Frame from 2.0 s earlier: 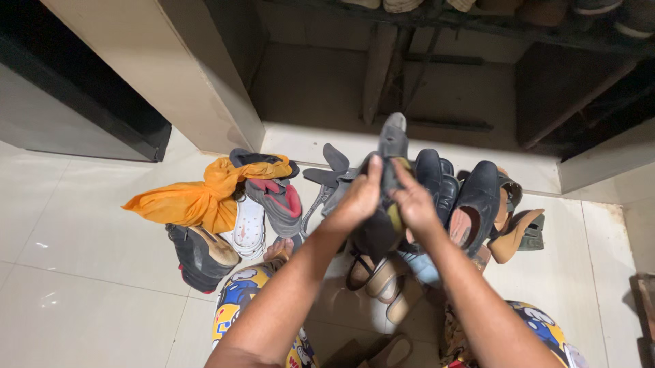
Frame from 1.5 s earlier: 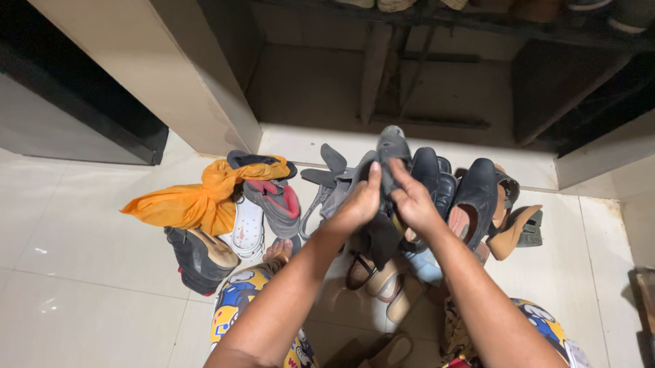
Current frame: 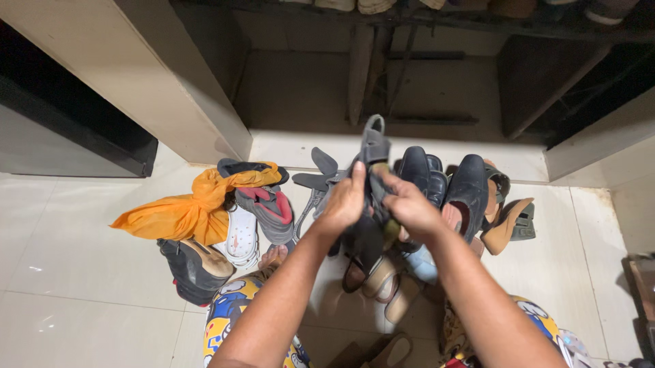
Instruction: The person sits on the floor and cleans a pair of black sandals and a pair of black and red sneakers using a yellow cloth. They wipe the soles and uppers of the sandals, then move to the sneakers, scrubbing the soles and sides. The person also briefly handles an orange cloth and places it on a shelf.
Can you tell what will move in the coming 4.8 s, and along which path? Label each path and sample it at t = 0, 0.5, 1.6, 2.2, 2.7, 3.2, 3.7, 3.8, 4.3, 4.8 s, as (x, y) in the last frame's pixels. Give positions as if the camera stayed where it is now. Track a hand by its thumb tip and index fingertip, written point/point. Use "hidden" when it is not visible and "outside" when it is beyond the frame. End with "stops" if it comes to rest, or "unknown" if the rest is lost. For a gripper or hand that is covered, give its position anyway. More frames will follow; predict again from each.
black strap sandal: (369, 186) (399, 215) (408, 204) (400, 203) (380, 185) (387, 190) (372, 172) (381, 179) (384, 184) (370, 177)
yellow and grey cloth: (382, 194) (403, 164) (422, 201) (418, 205) (437, 189) (396, 152) (379, 177) (386, 188) (387, 187) (377, 182)
left hand: (358, 164)/(368, 206) (392, 186)/(389, 211) (400, 186)/(403, 220) (390, 179)/(397, 216) (358, 155)/(396, 187) (371, 161)/(386, 176) (350, 148)/(365, 154) (364, 158)/(376, 181) (369, 158)/(374, 188) (353, 153)/(362, 170)
right hand: (383, 202)/(369, 170) (400, 164)/(412, 136) (428, 158)/(431, 138) (424, 160)/(429, 133) (460, 148)/(461, 128) (406, 185)/(389, 143) (380, 207)/(371, 172) (386, 194)/(382, 159) (389, 188)/(383, 156) (391, 198)/(374, 166)

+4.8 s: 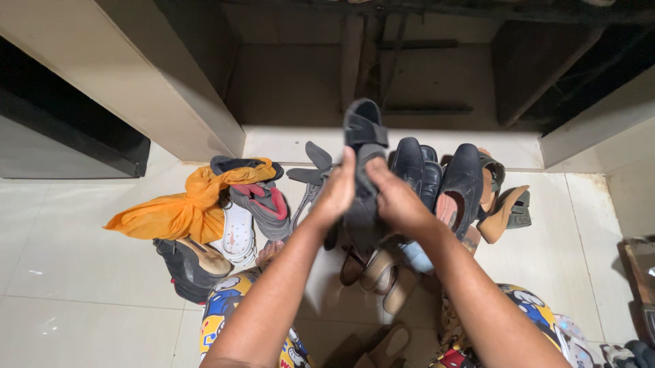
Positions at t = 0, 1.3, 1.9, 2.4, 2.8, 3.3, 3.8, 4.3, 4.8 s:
black strap sandal: (363, 172) (339, 205) (368, 155) (357, 161) (358, 164) (360, 155) (347, 133) (310, 150) (365, 170)
yellow and grey cloth: (370, 176) (351, 236) (351, 220) (342, 216) (352, 220) (340, 212) (362, 193) (443, 160) (372, 195)
left hand: (346, 147)/(356, 164) (333, 145)/(348, 159) (372, 166)/(353, 155) (326, 139)/(337, 143) (335, 140)/(340, 146) (342, 136)/(350, 136) (348, 138)/(310, 116) (268, 116)/(309, 119) (351, 148)/(365, 148)
right hand: (385, 192)/(367, 160) (362, 222)/(354, 179) (359, 190)/(355, 178) (358, 204)/(357, 170) (385, 208)/(360, 171) (377, 214)/(355, 164) (405, 194)/(388, 146) (440, 183)/(458, 117) (383, 209)/(368, 163)

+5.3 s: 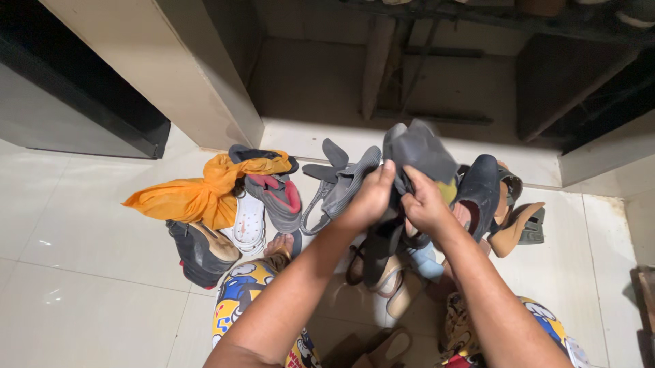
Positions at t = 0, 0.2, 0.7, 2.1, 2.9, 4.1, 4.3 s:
black strap sandal: (394, 194) (395, 199) (394, 203) (397, 231) (407, 229) (377, 189) (374, 196)
yellow and grey cloth: (435, 194) (415, 220) (409, 214) (414, 165) (421, 174) (416, 195) (426, 186)
left hand: (389, 159)/(398, 165) (392, 165)/(400, 173) (389, 169)/(394, 177) (408, 199)/(407, 181) (411, 192)/(399, 184) (371, 147)/(395, 171) (377, 157)/(396, 178)
right hand: (406, 193)/(397, 169) (409, 186)/(401, 168) (406, 184)/(398, 173) (406, 160)/(423, 130) (432, 151)/(432, 139) (459, 153)/(440, 147) (455, 144)/(439, 143)

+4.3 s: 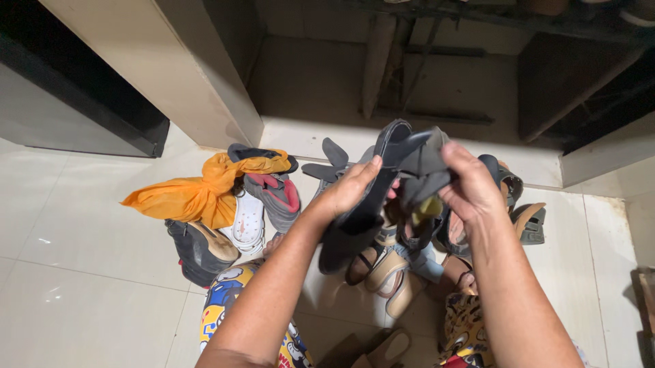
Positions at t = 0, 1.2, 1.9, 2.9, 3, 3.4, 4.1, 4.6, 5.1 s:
black strap sandal: (372, 196) (386, 213) (387, 211) (371, 189) (371, 189) (362, 173) (367, 173) (371, 171) (375, 173)
yellow and grey cloth: (425, 186) (407, 198) (406, 207) (390, 176) (383, 169) (386, 184) (404, 186) (389, 171) (398, 165)
left hand: (376, 157)/(394, 178) (403, 169)/(382, 189) (399, 182)/(392, 203) (402, 210)/(407, 212) (401, 214)/(407, 201) (381, 193)/(386, 187) (336, 136)/(365, 147) (345, 146)/(387, 163) (350, 146)/(399, 157)
right hand: (454, 144)/(438, 143) (405, 178)/(396, 162) (402, 183)/(398, 172) (390, 186)/(386, 161) (391, 180)/(385, 161) (390, 184)/(380, 167) (423, 168)/(417, 163) (384, 187)/(385, 153) (385, 180)/(389, 151)

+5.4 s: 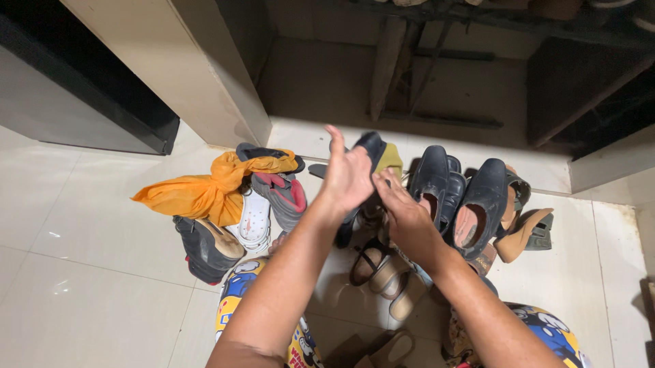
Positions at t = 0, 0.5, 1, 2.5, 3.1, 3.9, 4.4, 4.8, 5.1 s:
black strap sandal: (363, 169) (352, 168) (351, 175) (365, 193) (348, 165) (371, 172) (351, 151) (372, 160) (350, 160)
yellow and grey cloth: (388, 169) (419, 204) (382, 207) (390, 224) (406, 202) (389, 212) (407, 194) (393, 214) (396, 202)
left hand: (324, 131)/(382, 138) (343, 127)/(369, 135) (366, 145)/(377, 160) (392, 178)/(388, 197) (345, 142)/(365, 142) (367, 151)/(395, 149) (356, 139)/(373, 130) (351, 147)/(375, 140) (356, 151)/(373, 142)
right hand: (394, 206)/(377, 177) (447, 163)/(437, 147) (402, 182)/(392, 174) (381, 206)/(380, 204) (433, 211)/(423, 188) (384, 183)/(382, 162) (429, 158)/(429, 149) (387, 183)/(388, 170) (400, 172)/(399, 150)

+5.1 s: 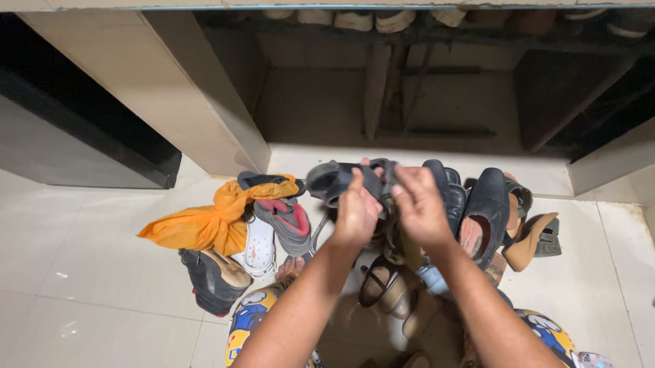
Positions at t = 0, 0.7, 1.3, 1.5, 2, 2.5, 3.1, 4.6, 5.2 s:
black strap sandal: (348, 181) (352, 185) (368, 212) (374, 212) (377, 215) (375, 211) (380, 228) (372, 204) (373, 204)
yellow and grey cloth: (395, 220) (386, 230) (392, 241) (406, 238) (406, 232) (400, 221) (406, 228) (405, 246) (404, 244)
left hand: (353, 173)/(369, 162) (339, 173)/(361, 166) (385, 181)/(397, 182) (367, 167)/(391, 170) (389, 182)/(428, 188) (379, 173)/(414, 183) (384, 178)/(402, 176) (372, 175)/(383, 179) (388, 204)/(392, 205)
right hand: (397, 190)/(394, 169) (380, 208)/(381, 183) (385, 204)/(378, 195) (411, 179)/(405, 180) (407, 183)/(408, 176) (402, 186)/(403, 181) (408, 187)/(410, 185) (396, 207)/(398, 191) (405, 230)/(407, 210)

